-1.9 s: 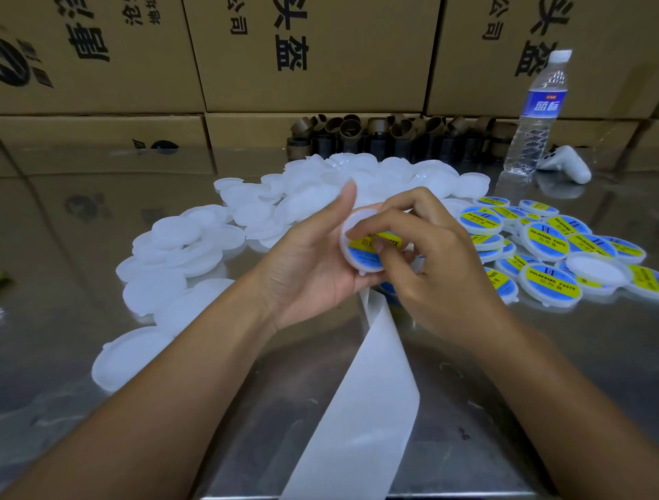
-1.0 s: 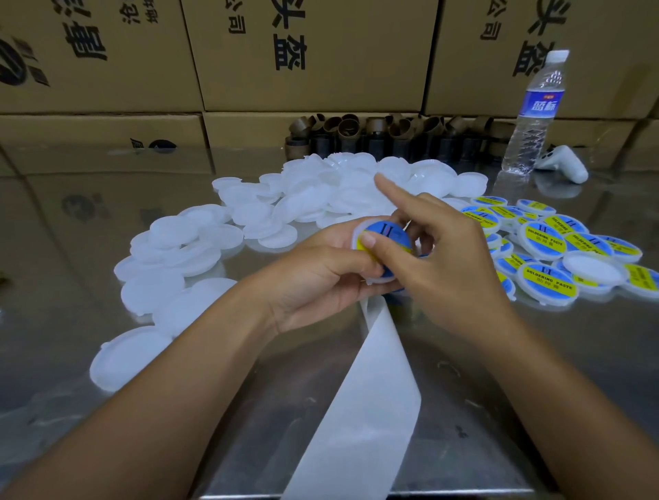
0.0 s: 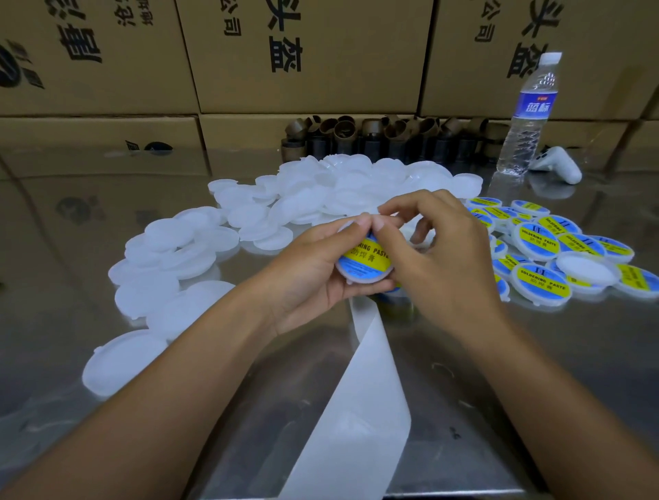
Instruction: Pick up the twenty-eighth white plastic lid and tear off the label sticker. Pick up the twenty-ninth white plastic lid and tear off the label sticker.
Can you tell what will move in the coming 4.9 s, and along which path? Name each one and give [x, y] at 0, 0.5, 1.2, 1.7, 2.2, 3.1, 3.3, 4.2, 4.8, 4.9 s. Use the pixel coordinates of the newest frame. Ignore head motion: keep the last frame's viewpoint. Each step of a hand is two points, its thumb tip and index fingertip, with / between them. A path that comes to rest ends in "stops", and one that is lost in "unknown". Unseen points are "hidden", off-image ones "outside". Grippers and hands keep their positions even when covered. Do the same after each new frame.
white plastic lid with blue-yellow label: [364, 255] [355, 229] [378, 213] [456, 173] [485, 238] [494, 226] stops
white plastic lid: [273, 239] [273, 239] [273, 239] [273, 239] [273, 239] [275, 234] [278, 239] [358, 238] [351, 233] [345, 232]
left hand: [373, 220]/[406, 222] [361, 198]/[392, 191] [377, 231]/[380, 219] [336, 211]/[343, 205] [359, 246]/[355, 236] [292, 250]/[278, 239] [290, 251]/[278, 246] [337, 197]/[375, 211] [356, 203]/[368, 208] [356, 203]/[364, 208]
right hand: [378, 218]/[378, 214] [372, 213]/[368, 225] [390, 205]/[385, 207] [461, 181]/[455, 159] [501, 232]/[507, 220] [456, 213]/[452, 194] [455, 214]/[449, 194] [386, 208]/[372, 202] [367, 222]/[368, 227] [365, 220]/[369, 225]

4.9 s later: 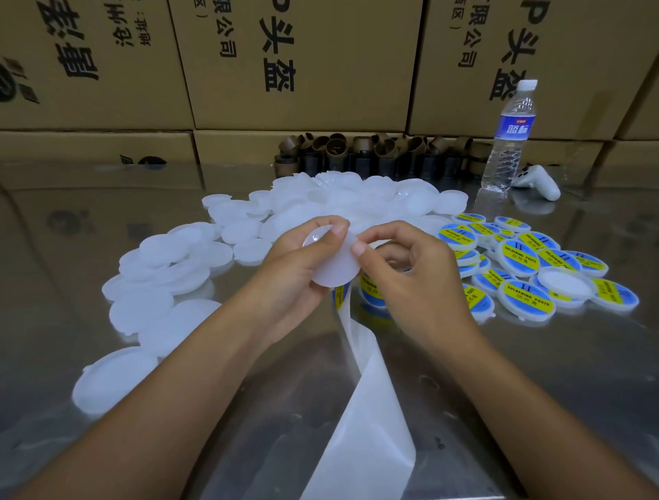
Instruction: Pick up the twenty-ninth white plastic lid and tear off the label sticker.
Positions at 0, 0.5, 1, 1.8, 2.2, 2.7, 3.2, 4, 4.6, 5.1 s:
white plastic lid: [333, 256] [297, 254] [314, 274] [316, 283] [316, 293] [297, 262] [315, 254] [333, 272] [329, 288] [330, 287]
round blue-yellow label sticker: [339, 296] [343, 267] [353, 258] [355, 267] [367, 263] [389, 195] [375, 227] [338, 273] [333, 287] [333, 286]
left hand: [345, 224]/[352, 228] [305, 220]/[313, 221] [349, 251]/[357, 257] [337, 234]/[360, 251] [342, 252]/[356, 261] [285, 235]/[301, 236] [311, 225]/[336, 227] [334, 223]/[384, 247] [309, 213]/[377, 260] [301, 208]/[377, 259]
right hand: [354, 239]/[357, 244] [354, 254]/[352, 231] [368, 242]/[376, 216] [360, 251]/[357, 242] [380, 212]/[368, 269] [386, 224]/[398, 189] [389, 225]/[364, 205] [344, 257]/[309, 246] [336, 270]/[301, 268] [335, 269]/[301, 265]

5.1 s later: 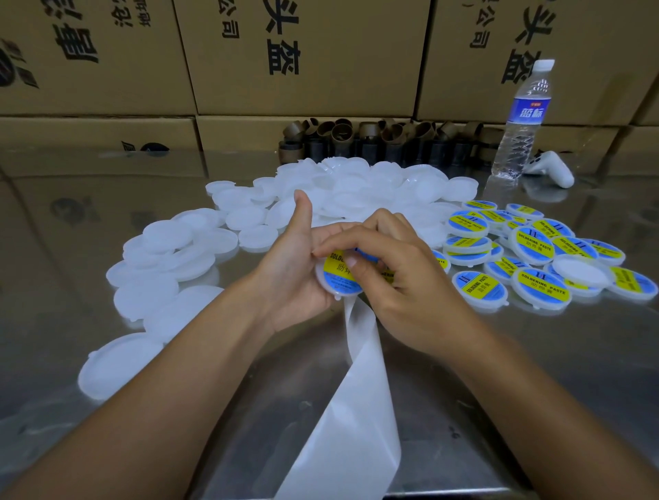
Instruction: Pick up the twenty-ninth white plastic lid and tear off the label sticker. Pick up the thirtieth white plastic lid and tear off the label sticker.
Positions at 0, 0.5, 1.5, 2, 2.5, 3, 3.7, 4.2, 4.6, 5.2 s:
white plastic lid: [343, 271] [345, 271] [368, 248] [360, 243] [358, 233] [365, 221] [368, 219] [466, 197] [511, 221] [517, 225]
white plastic lid: [257, 237] [257, 237] [257, 237] [257, 237] [257, 237] [257, 237] [257, 237] [270, 244] [280, 248] [292, 255]
round blue-yellow label sticker: [344, 271] [346, 271] [366, 248] [356, 244] [357, 234] [364, 222] [366, 222] [458, 204] [504, 224] hidden
left hand: [309, 191]/[389, 245] [303, 189]/[391, 239] [359, 277]/[397, 237] [362, 225]/[385, 217] [361, 218]/[375, 202] [365, 220]/[367, 212] [357, 209]/[365, 209] [277, 222]/[281, 208] [281, 251]/[274, 229] [302, 247]/[283, 222]
right hand: [345, 255]/[311, 249] [345, 258]/[311, 248] [355, 238]/[378, 164] [366, 223]/[375, 196] [376, 213]/[370, 222] [369, 215]/[373, 199] [382, 206]/[379, 205] [477, 206]/[479, 193] [516, 227]/[525, 217] [508, 213]/[531, 197]

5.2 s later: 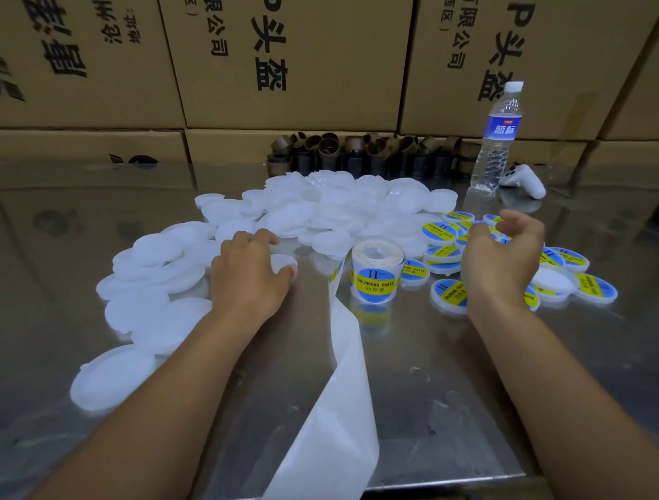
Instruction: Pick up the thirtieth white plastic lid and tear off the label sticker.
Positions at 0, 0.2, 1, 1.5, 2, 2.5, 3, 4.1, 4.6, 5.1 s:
white plastic lid: [280, 266] [281, 267] [350, 233] [331, 261] [295, 242] [297, 248] [321, 274] [309, 265] [314, 270] [315, 270]
round blue-yellow label sticker: hidden hidden hidden hidden hidden [370, 225] [397, 225] [349, 249] [354, 256] [353, 256]
left hand: [290, 258]/[272, 234] [293, 266]/[268, 237] [377, 259]/[341, 188] [346, 230]/[361, 231] [288, 205]/[304, 205] [293, 212]/[308, 212] [339, 226]/[354, 254] [337, 246]/[345, 240] [341, 249]/[347, 243] [341, 249]/[354, 244]
right hand: [481, 225]/[501, 210] [478, 226]/[493, 208] [362, 232]/[363, 221] [340, 249]/[351, 240] [331, 259]/[325, 259] [387, 209]/[375, 233] [380, 234]/[403, 216] [369, 223]/[378, 214] [359, 245]/[362, 224] [358, 244]/[353, 223]

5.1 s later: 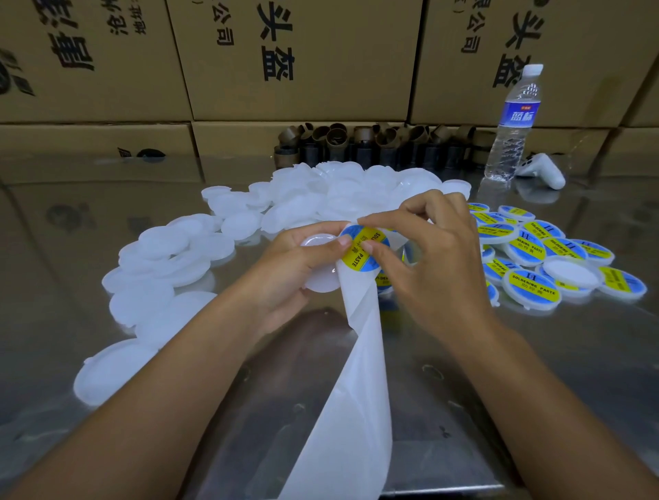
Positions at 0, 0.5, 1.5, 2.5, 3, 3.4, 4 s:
white plastic lid: [322, 263] [321, 283] [295, 244] [337, 268] stops
round blue-yellow label sticker: [362, 248] [354, 273] [414, 158] [344, 274] stops
left hand: [350, 241]/[363, 236] [348, 245]/[362, 251] [289, 210]/[302, 209] [315, 195]/[374, 240] [317, 196]/[377, 242] stops
right hand: [367, 236]/[362, 214] [346, 238]/[353, 257] [401, 203]/[424, 151] [342, 259]/[320, 256] [340, 262]/[319, 264] [337, 263]/[317, 264] [335, 262]/[315, 253]

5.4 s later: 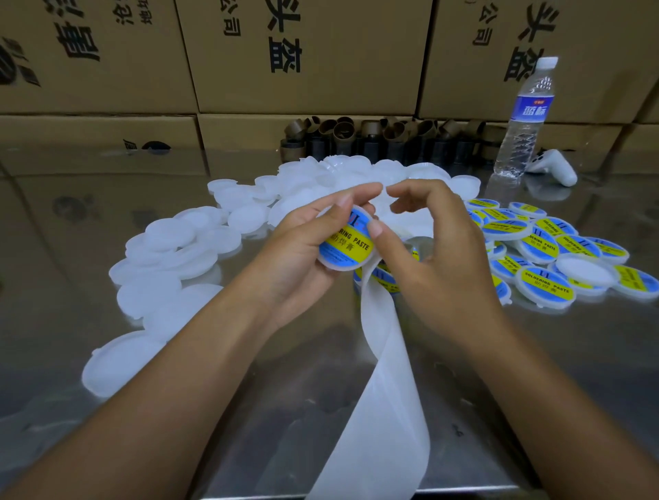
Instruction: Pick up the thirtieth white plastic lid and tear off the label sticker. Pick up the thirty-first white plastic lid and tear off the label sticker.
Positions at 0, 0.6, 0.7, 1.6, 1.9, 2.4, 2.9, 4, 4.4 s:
white plastic lid: [345, 238] [369, 205] [371, 204] [502, 216] [516, 226] stops
white plastic lid: [221, 239] [221, 239] [221, 239] [221, 239] [221, 239] [272, 253] [331, 212] [334, 214] [312, 225]
round blue-yellow label sticker: [345, 238] [370, 205] [372, 204] [502, 215] [516, 223] stops
left hand: [352, 199]/[386, 192] [362, 211]/[378, 207] [364, 211]/[378, 208] [281, 237]/[270, 215] [284, 254]/[261, 238] [264, 253]/[271, 240] [310, 192]/[326, 187] [341, 191]/[363, 181] [326, 201]/[338, 186]
right hand: [372, 221]/[382, 193] [364, 224]/[378, 231] [361, 227]/[373, 229] [515, 210]/[530, 196] [523, 225]/[538, 213] [509, 215]/[537, 199] [422, 207]/[414, 191] [380, 211]/[376, 205] [399, 256]/[393, 245]

